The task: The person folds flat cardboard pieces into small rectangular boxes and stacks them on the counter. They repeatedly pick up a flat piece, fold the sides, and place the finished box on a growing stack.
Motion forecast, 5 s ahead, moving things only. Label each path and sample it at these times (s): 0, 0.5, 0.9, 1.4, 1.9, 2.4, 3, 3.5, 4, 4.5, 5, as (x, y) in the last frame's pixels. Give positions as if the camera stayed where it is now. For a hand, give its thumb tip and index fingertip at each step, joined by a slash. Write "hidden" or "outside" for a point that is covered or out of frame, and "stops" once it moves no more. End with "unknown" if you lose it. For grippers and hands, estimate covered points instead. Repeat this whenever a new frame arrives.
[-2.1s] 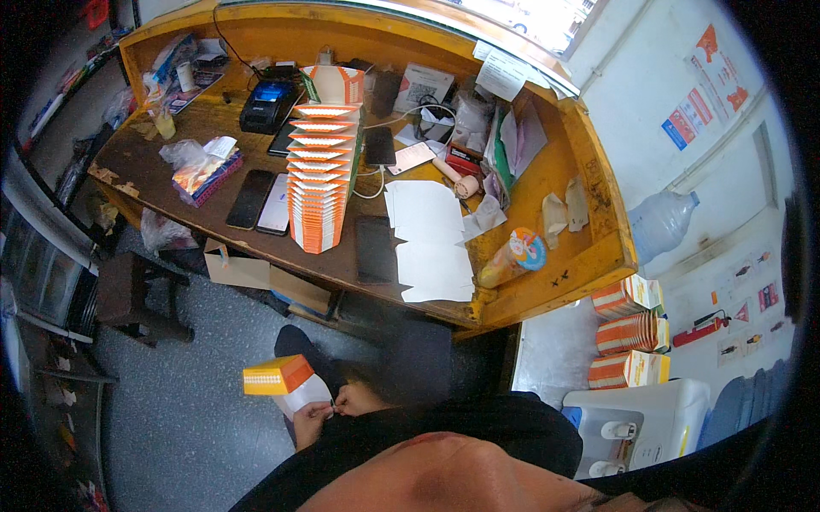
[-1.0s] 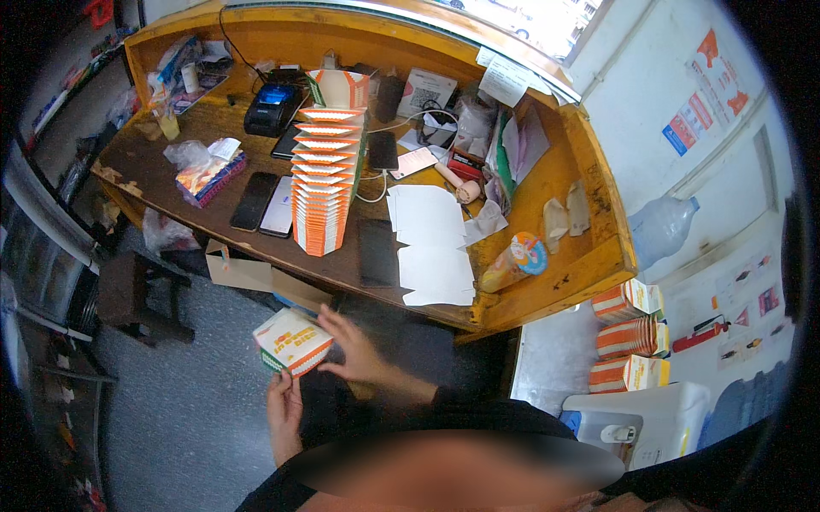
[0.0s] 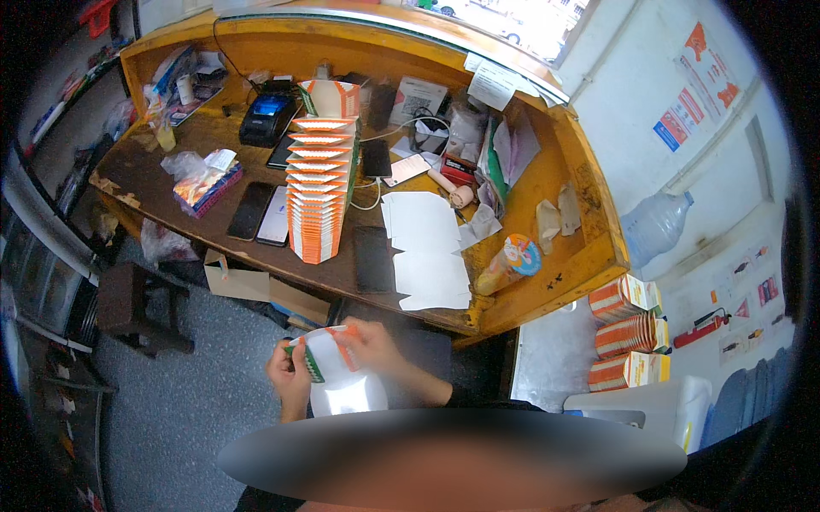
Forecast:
orange, yellow and green cardboard food box: (336, 371) (331, 357) (323, 298) (290, 310) (414, 276) (449, 246) (316, 155) (323, 160) (322, 171) stops
left hand: (298, 345)/(302, 349) (304, 344)/(304, 336) (282, 332)/(275, 318) (284, 338)/(273, 320) (384, 287)/(363, 235) (363, 105)/(344, 95) (347, 210)/(331, 181) (284, 174)/(272, 173) (311, 183)/(285, 172) (346, 213)/(311, 177) (322, 201)/(315, 189)
right hand: (334, 336)/(337, 341) (340, 333)/(337, 326) (352, 315)/(347, 296) (343, 344)/(328, 323) (397, 286)/(443, 240) (470, 265)/(505, 184) (324, 140)/(340, 94) (332, 172)/(330, 119) (331, 176)/(329, 121) (327, 186)/(335, 125) (392, 282)/(417, 271)

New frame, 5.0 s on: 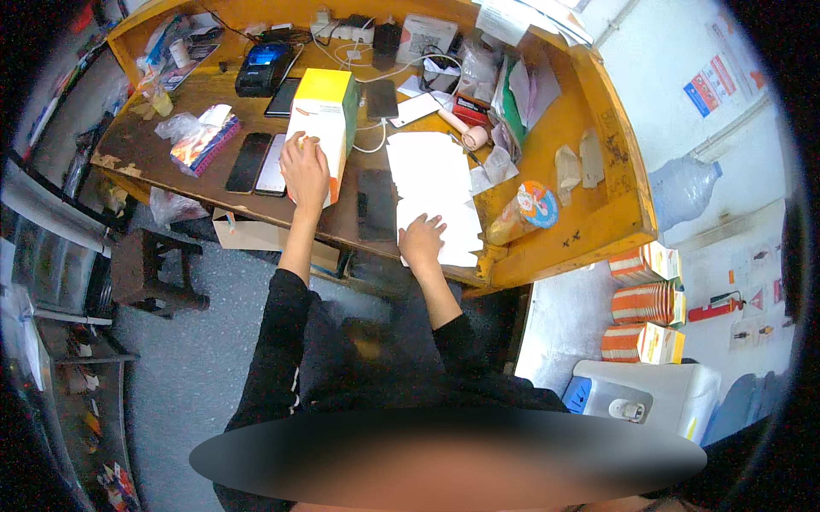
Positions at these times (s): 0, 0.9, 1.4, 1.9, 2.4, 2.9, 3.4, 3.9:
orange, yellow and green cardboard food box: (323, 118) (321, 122) (319, 115) (329, 46) stops
orange, yellow and green cardboard food box: (433, 195) (440, 201) (453, 167) (401, 187) (387, 199) (316, 291) (311, 288) (302, 247)
left hand: (320, 146)/(312, 135) (345, 154)/(322, 136) (332, 128)/(322, 114) (371, 195)/(368, 187) (405, 275)/(406, 261) (339, 279)/(330, 270) (348, 277)/(336, 267) (355, 282)/(345, 262)
right hand: (400, 228)/(427, 217) (450, 227)/(456, 229) (500, 202)/(499, 211) (463, 258)/(466, 249) (427, 247)/(430, 230) (374, 271)/(367, 262) (362, 271)/(353, 261) (342, 284)/(333, 246)

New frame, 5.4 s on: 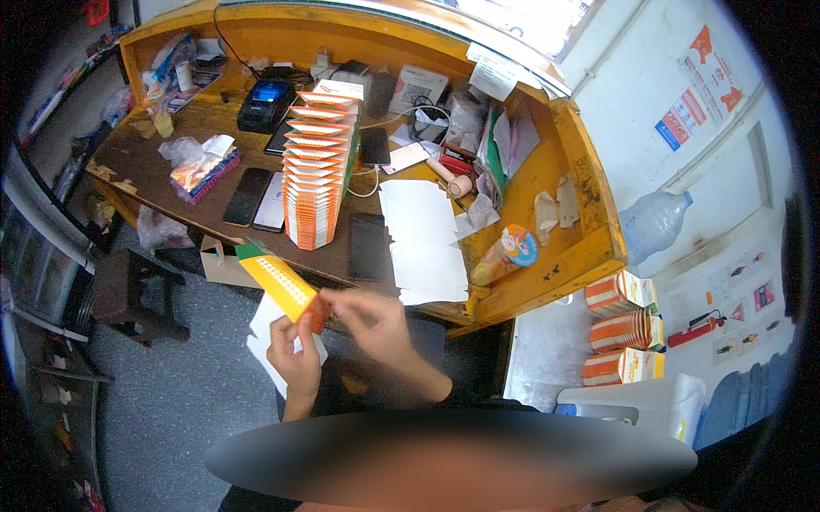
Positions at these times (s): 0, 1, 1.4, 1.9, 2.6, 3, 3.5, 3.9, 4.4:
orange, yellow and green cardboard food box: (282, 307) (278, 297) (287, 309) (264, 339) (253, 329) (248, 304) (245, 327) (250, 342) (242, 344)
left hand: (305, 316)/(300, 316) (346, 328)/(336, 311) (329, 331)/(331, 331) (293, 326)/(292, 319) (289, 322)/(283, 316) (311, 327)/(296, 312) (275, 319)/(260, 309) (287, 332)/(273, 318) (283, 331)/(274, 323)
right hand: (336, 311)/(327, 286) (338, 303)/(342, 306) (339, 309)/(341, 310) (313, 319)/(307, 309) (309, 328)/(296, 321) (295, 327)/(286, 299) (310, 317)/(305, 307) (307, 323)/(300, 314) (305, 336)/(290, 321)

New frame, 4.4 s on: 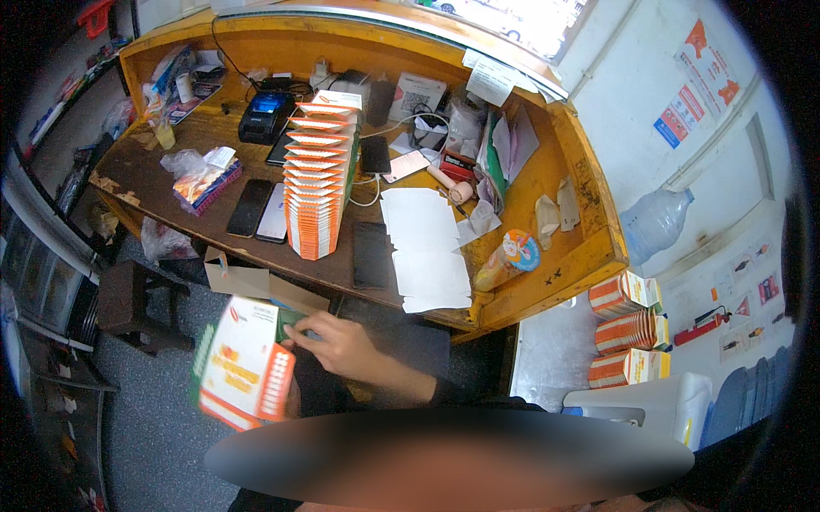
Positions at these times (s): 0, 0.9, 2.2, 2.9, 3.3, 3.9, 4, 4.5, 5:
orange, yellow and green cardboard food box: (247, 355) (297, 304) (282, 348) (274, 288) (289, 318) (274, 297) (282, 297) (289, 293) (263, 360)
left hand: (287, 341)/(278, 333) (271, 332)/(270, 323) (292, 343)/(289, 336) (293, 341)/(279, 332) (297, 342)/(286, 339) (303, 353)/(305, 346) (297, 349)/(300, 341) (340, 328)/(338, 319) (298, 337)/(300, 335)
right hand: (309, 345)/(294, 331) (313, 334)/(300, 325) (308, 337)/(305, 328) (305, 353)/(298, 346) (304, 348)/(300, 320) (325, 310)/(328, 299) (327, 305)/(334, 303) (334, 302)/(340, 306) (315, 336)/(315, 334)

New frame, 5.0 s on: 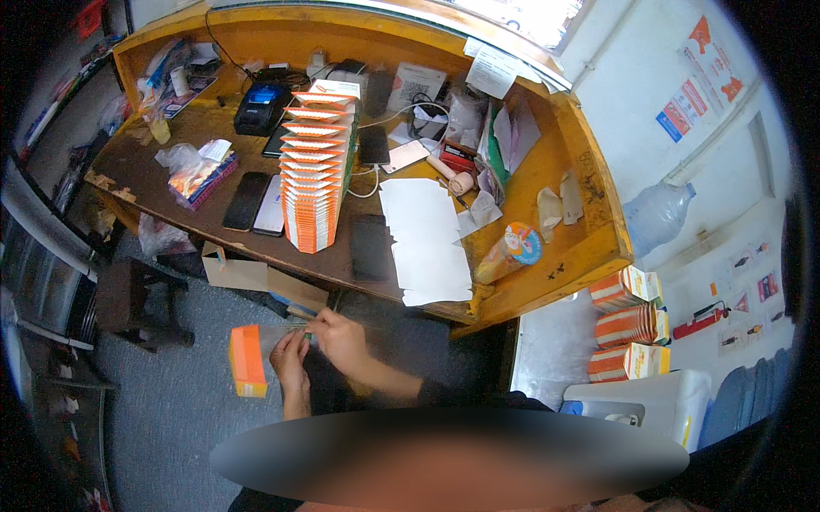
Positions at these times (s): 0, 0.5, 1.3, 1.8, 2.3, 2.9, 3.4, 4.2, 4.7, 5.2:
orange, yellow and green cardboard food box: (333, 88) (333, 88) (333, 88) (333, 88) (333, 88) (333, 88) (333, 88) (333, 88) (323, 142) hidden
orange, yellow and green cardboard food box: (263, 356) (265, 361) (263, 351) (281, 318) (314, 354) (331, 354) (313, 318) (430, 255) (383, 168) (326, 151)
left hand: (298, 332)/(299, 329) (296, 338)/(298, 333) (296, 338)/(292, 328) (276, 338)/(275, 326) (279, 337)/(274, 337) (286, 329)/(285, 319) (282, 322)/(266, 304) (386, 198)/(383, 192) (333, 185)/(320, 160) (343, 192)/(325, 173)
right hand: (314, 331)/(314, 328) (313, 335)/(310, 331) (309, 341)/(304, 329) (311, 316)/(309, 280) (326, 326)/(317, 306) (339, 332)/(337, 323) (342, 314)/(338, 295) (493, 232)/(445, 206) (419, 118)/(426, 103) (308, 112)/(358, 99)

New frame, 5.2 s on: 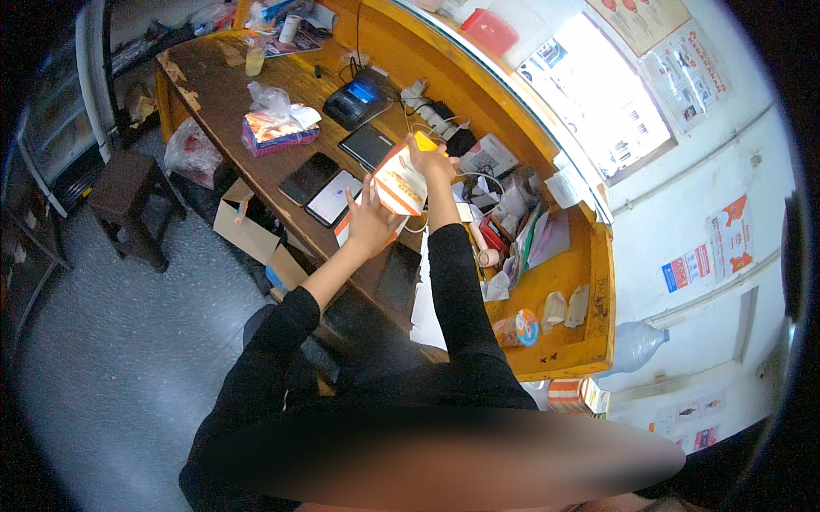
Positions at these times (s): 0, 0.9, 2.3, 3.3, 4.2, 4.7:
orange, yellow and green cardboard food box: (404, 177) (404, 173) (440, 139) stops
orange, yellow and green cardboard box blank: (427, 301) (427, 301) (478, 302) (328, 323) (289, 313) (332, 319)
left hand: (401, 218)/(393, 194) (387, 161)/(379, 163) (444, 216)/(432, 181) (340, 335)/(334, 317) (322, 328)/(313, 314) (342, 339)/(333, 305)
right hand: (408, 135)/(448, 147) (393, 144)/(438, 149) (492, 336)/(484, 330) (370, 345)/(370, 328) (338, 336)/(330, 322) (338, 321)/(340, 301)

